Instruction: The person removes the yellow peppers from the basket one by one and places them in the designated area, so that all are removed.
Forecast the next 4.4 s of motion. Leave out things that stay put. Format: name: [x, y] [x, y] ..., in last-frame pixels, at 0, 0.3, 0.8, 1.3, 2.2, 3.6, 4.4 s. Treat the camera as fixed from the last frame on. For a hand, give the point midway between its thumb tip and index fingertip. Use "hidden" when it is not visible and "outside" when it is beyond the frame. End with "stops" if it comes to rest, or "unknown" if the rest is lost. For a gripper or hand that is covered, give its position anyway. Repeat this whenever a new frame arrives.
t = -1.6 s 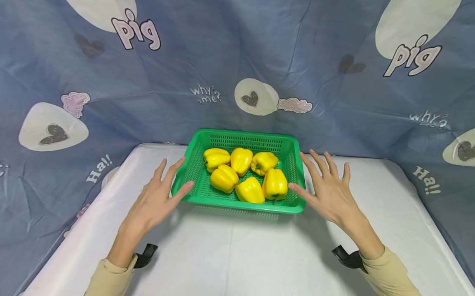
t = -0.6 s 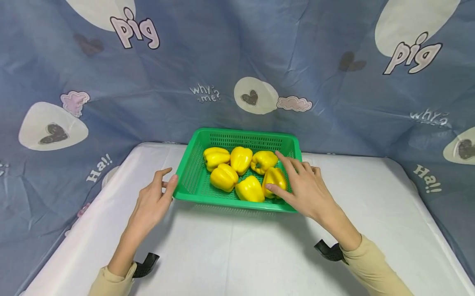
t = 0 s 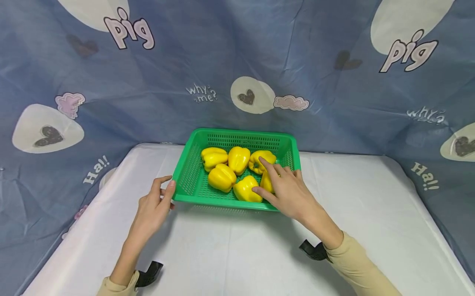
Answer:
yellow bell pepper: [247, 190] [247, 190] [247, 190] [246, 189] [246, 189] [259, 171] [281, 163]
right hand: [251, 173] [242, 174] [236, 179] [237, 182] [236, 186] [253, 163] [277, 154]

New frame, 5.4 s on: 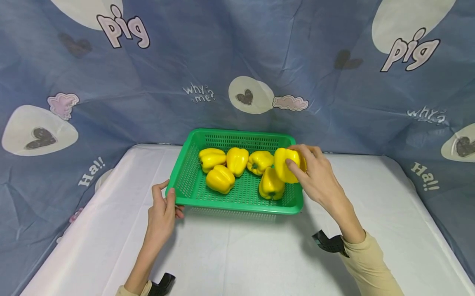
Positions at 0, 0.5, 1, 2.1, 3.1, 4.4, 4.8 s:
yellow bell pepper: [289, 165] [294, 162] [300, 158] [310, 157] [305, 164] stops
right hand: [284, 154] [289, 151] [301, 148] [316, 146] [307, 153] stops

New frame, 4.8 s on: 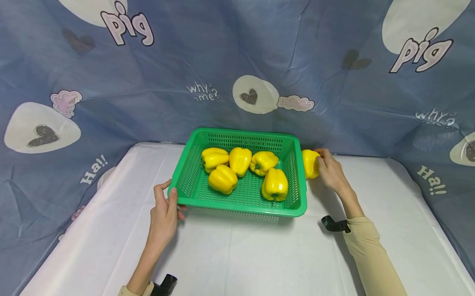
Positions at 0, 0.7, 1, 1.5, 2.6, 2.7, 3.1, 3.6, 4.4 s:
right hand: [312, 153] [310, 152] [311, 152] [307, 151] [276, 163] [274, 164] [264, 172] [261, 182] [258, 189]

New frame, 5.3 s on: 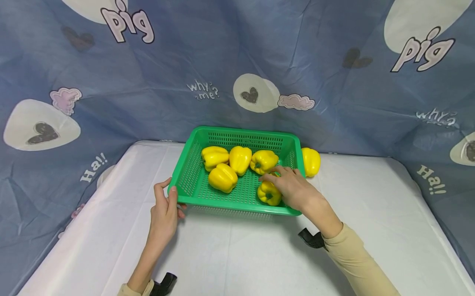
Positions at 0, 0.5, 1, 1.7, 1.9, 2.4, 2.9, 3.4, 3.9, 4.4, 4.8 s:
yellow bell pepper: [271, 191] [271, 190] [269, 187] [271, 182] [273, 182] [281, 174] [289, 170] [297, 169] [311, 171] [319, 178] [318, 187]
right hand: [268, 184] [267, 187] [263, 188] [264, 184] [266, 184] [274, 175] [285, 167] [296, 165] [307, 163] [316, 167] [314, 178]

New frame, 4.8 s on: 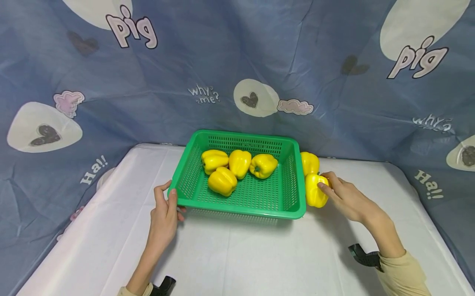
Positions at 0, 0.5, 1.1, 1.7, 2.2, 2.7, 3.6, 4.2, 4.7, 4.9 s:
right hand: [313, 181] [312, 184] [307, 185] [307, 184] [307, 183] [309, 180] [309, 169] [292, 168] [276, 170] [272, 171]

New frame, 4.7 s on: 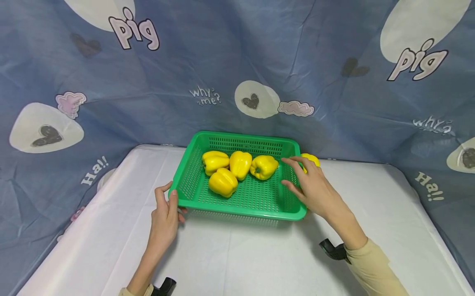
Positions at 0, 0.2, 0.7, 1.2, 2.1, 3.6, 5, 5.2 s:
yellow bell pepper: [264, 167] [264, 167] [264, 167] [264, 167] [263, 168] [265, 171] [275, 169] [280, 167]
right hand: [277, 171] [272, 172] [265, 173] [259, 172] [257, 170] [256, 172] [268, 168] [272, 166]

